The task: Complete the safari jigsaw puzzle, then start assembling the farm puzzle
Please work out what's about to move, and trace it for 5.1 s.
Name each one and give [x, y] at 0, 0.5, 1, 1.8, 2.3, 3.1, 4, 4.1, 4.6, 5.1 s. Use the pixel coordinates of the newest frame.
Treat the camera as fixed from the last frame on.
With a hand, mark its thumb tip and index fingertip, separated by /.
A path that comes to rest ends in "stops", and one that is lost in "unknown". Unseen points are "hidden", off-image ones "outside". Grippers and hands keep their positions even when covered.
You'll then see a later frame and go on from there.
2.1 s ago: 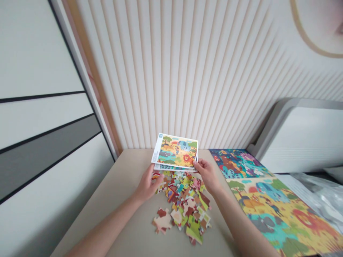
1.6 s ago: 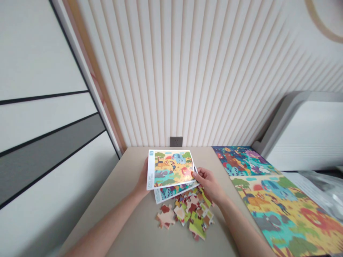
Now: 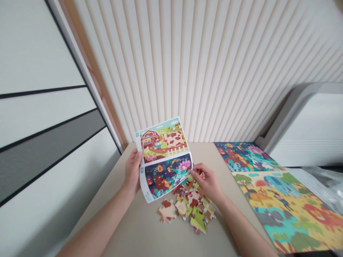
folded puzzle picture sheet: [164, 157] [175, 155] [183, 165] [187, 135] [179, 139] [184, 139] stops
white patterned puzzle piece: hidden hidden hidden hidden hidden [185, 165] [179, 169] [175, 167] [170, 162] [169, 163]
left hand: [143, 153]/[145, 147] [153, 158]/[155, 155] [164, 166]/[163, 164] [157, 160]/[159, 162] [161, 163]/[162, 168] [165, 168]/[166, 170] [179, 176]/[181, 170] [177, 173]/[178, 168] [171, 168]/[171, 165] [172, 169]/[172, 166]
right hand: [193, 173]/[192, 173] [203, 166]/[204, 165] [205, 166]/[199, 156] [198, 137]/[197, 136] [192, 143]/[192, 143] [192, 169]/[192, 166] [190, 171]/[189, 171] [190, 167]/[188, 166] [189, 174]/[188, 169] [188, 173]/[189, 160]

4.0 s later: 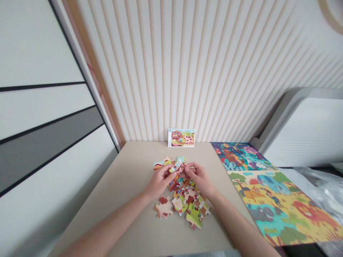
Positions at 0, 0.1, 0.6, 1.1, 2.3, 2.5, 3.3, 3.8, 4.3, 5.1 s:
white patterned puzzle piece: [176, 167] [172, 165] [167, 160] [167, 161] [167, 161] [167, 161] [168, 161] [170, 161] hidden hidden
pale blue puzzle pieces: [181, 160] [181, 160] [181, 160] [185, 166] [201, 158] [201, 158] [199, 160] stops
tan and green puzzle piece: hidden hidden hidden hidden [198, 175] [198, 175] [197, 164] [184, 167] [176, 171] [173, 166]
left hand: [177, 173]/[178, 168] [174, 171]/[175, 166] [169, 166]/[169, 163] [169, 167]/[169, 164] [169, 167]/[169, 164] [170, 167]/[169, 164] [170, 167]/[170, 164] [173, 172]/[173, 165] [175, 175]/[176, 169] [172, 170]/[172, 164]
right hand: [186, 169]/[186, 169] [187, 165]/[185, 164] [186, 172]/[185, 167] [185, 171]/[186, 158] [203, 157]/[204, 154] [203, 158]/[205, 153] [202, 164]/[203, 163] [192, 171]/[192, 169] [188, 173]/[187, 170] [202, 178]/[201, 176]

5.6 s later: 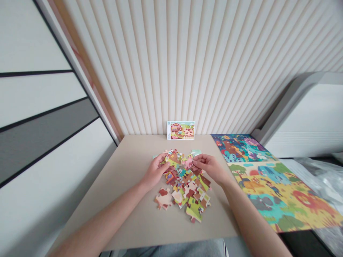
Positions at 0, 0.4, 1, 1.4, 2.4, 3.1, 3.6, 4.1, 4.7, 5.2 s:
tan and green puzzle piece: [173, 158] [171, 157] [166, 153] [167, 154] [168, 155] [169, 156] [169, 156] [172, 157] hidden hidden
pink puzzle piece: [188, 163] [201, 149] hidden hidden hidden hidden hidden hidden hidden hidden
light green puzzle piece: hidden [180, 157] [179, 156] [180, 154] [198, 151] hidden hidden hidden hidden hidden
pink and brown puzzle piece: hidden [197, 168] hidden hidden [196, 167] [199, 153] hidden hidden hidden hidden
cream and red puzzle piece: hidden hidden hidden hidden hidden [196, 163] [193, 164] [190, 161] [176, 163] [176, 163]
left hand: [171, 163]/[171, 157] [169, 161]/[168, 155] [165, 158]/[164, 152] [166, 158]/[164, 151] [167, 159]/[165, 152] [168, 160]/[166, 153] [167, 160]/[167, 154] [169, 162]/[169, 155] [174, 168]/[175, 164] [174, 167]/[175, 164]
right hand: [195, 162]/[193, 162] [205, 150]/[206, 150] [180, 160]/[183, 156] [186, 155]/[186, 156] [198, 172]/[197, 163] [201, 152]/[204, 152] [195, 164]/[196, 161] [193, 158]/[196, 158] [199, 185]/[195, 173] [204, 179]/[203, 172]

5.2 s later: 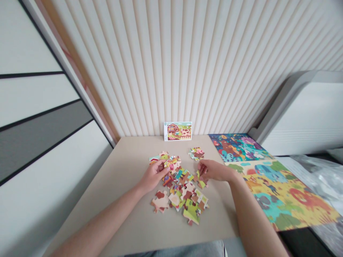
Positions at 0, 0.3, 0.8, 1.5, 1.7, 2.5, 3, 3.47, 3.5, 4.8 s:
cream and red puzzle piece: [172, 164] [172, 164] [170, 162] [166, 160] hidden hidden hidden hidden hidden hidden
green and brown striped puzzle piece: [201, 179] [197, 157] [198, 154] [198, 154] [198, 154] [198, 154] [198, 154] hidden hidden hidden
teal puzzle piece: [178, 175] [178, 175] [178, 175] [179, 172] [182, 167] [169, 161] [167, 159] stops
light blue edge puzzle piece: hidden hidden hidden hidden [184, 177] [183, 175] [184, 175] [192, 156] [192, 156] hidden
red barn window puzzle piece: hidden hidden hidden hidden hidden hidden hidden [179, 176] [179, 176] [180, 155]
left hand: [170, 169]/[171, 165] [170, 168]/[171, 165] [168, 166]/[169, 161] [164, 162]/[167, 155] [165, 163]/[170, 160] [167, 165]/[167, 165] [165, 162]/[165, 164] [165, 162]/[165, 164] [165, 162]/[165, 164] [167, 164]/[168, 162]
right hand: [201, 180]/[200, 172] [199, 156]/[197, 152] [186, 178]/[183, 169] [185, 177]/[185, 172] [186, 169]/[189, 167] [188, 176]/[185, 168] [187, 179]/[185, 170] [196, 157]/[196, 151] [194, 159]/[194, 153] [185, 162]/[186, 163]

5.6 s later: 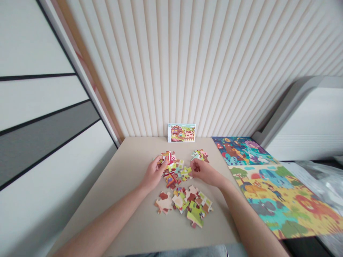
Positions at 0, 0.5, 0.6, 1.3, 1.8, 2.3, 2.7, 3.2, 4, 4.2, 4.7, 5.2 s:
green patterned puzzle piece: [185, 173] [171, 164] [168, 161] hidden hidden hidden hidden hidden hidden hidden hidden hidden
red and purple puzzle piece: [171, 181] [171, 181] [172, 182] [167, 155] [166, 154] hidden hidden hidden hidden hidden hidden hidden
red striped roof puzzle piece: hidden hidden [169, 172] [170, 175] [179, 165] [167, 155] [167, 156] [153, 149] [148, 155] stops
mint blue corner puzzle piece: hidden hidden hidden hidden [179, 174] [178, 171] [185, 166] [210, 163] stops
yellow-green and brown puzzle piece: hidden hidden hidden hidden hidden hidden hidden [175, 165] [168, 167] [172, 173] [196, 160] [198, 163]
blue puzzle piece with red edge: hidden hidden hidden hidden hidden hidden hidden [159, 173] [159, 173] [159, 173] [162, 171] [171, 175]
left hand: [169, 161]/[170, 161] [169, 163]/[169, 160] [167, 160]/[166, 158] [165, 160]/[165, 157] [165, 160]/[164, 157] [164, 159]/[163, 155] [164, 158]/[162, 155] [150, 151]/[148, 149] [145, 154]/[138, 148] [146, 155]/[138, 150] [165, 176]/[162, 170] [172, 180]/[171, 169]
right hand: [189, 175]/[192, 170] [174, 181]/[178, 172] [175, 187]/[178, 176] [175, 172]/[176, 163] [184, 166]/[185, 166] [179, 174]/[179, 165] [187, 164]/[188, 162] [183, 167]/[184, 159] [171, 175]/[167, 167] [173, 181]/[173, 175] [194, 162]/[194, 156] [175, 179]/[175, 172]

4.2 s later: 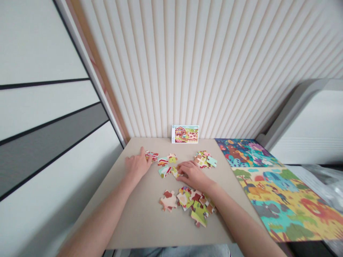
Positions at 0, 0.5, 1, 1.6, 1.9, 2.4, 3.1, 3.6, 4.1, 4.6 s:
yellow-green and brown puzzle piece: [176, 172] [200, 161] [201, 163] hidden hidden hidden hidden hidden hidden hidden
blue puzzle piece with red edge: [164, 171] [166, 170] [175, 174] [193, 160] [195, 159] hidden hidden hidden hidden hidden
blue and red roof puzzle piece: [163, 162] [163, 162] [163, 162] [171, 169] [178, 172] [196, 163] [196, 163] hidden hidden hidden
pink and lime puzzle piece: [172, 158] [172, 158] [172, 158] [172, 158] [172, 158] [172, 158] [175, 165] [177, 167] stops
green and cream puzzle pieces: [184, 199] [184, 199] [184, 199] [184, 199] [184, 199] [184, 199] [185, 198] [182, 170] [185, 160] [182, 164]
left hand: [151, 155]/[143, 150] [170, 175]/[166, 170] [176, 179]/[175, 169] [171, 172]/[171, 167] [176, 176]/[181, 164] [173, 171]/[178, 163] [173, 171]/[175, 160] [174, 168]/[177, 166] stops
right hand: [177, 180]/[177, 175] [198, 162]/[197, 156] [179, 178]/[179, 172] [189, 166]/[187, 162] [180, 174]/[181, 172] [202, 159]/[203, 153] [191, 195]/[187, 187] [187, 172]/[186, 169] [191, 160]/[190, 165] [192, 163]/[189, 160]

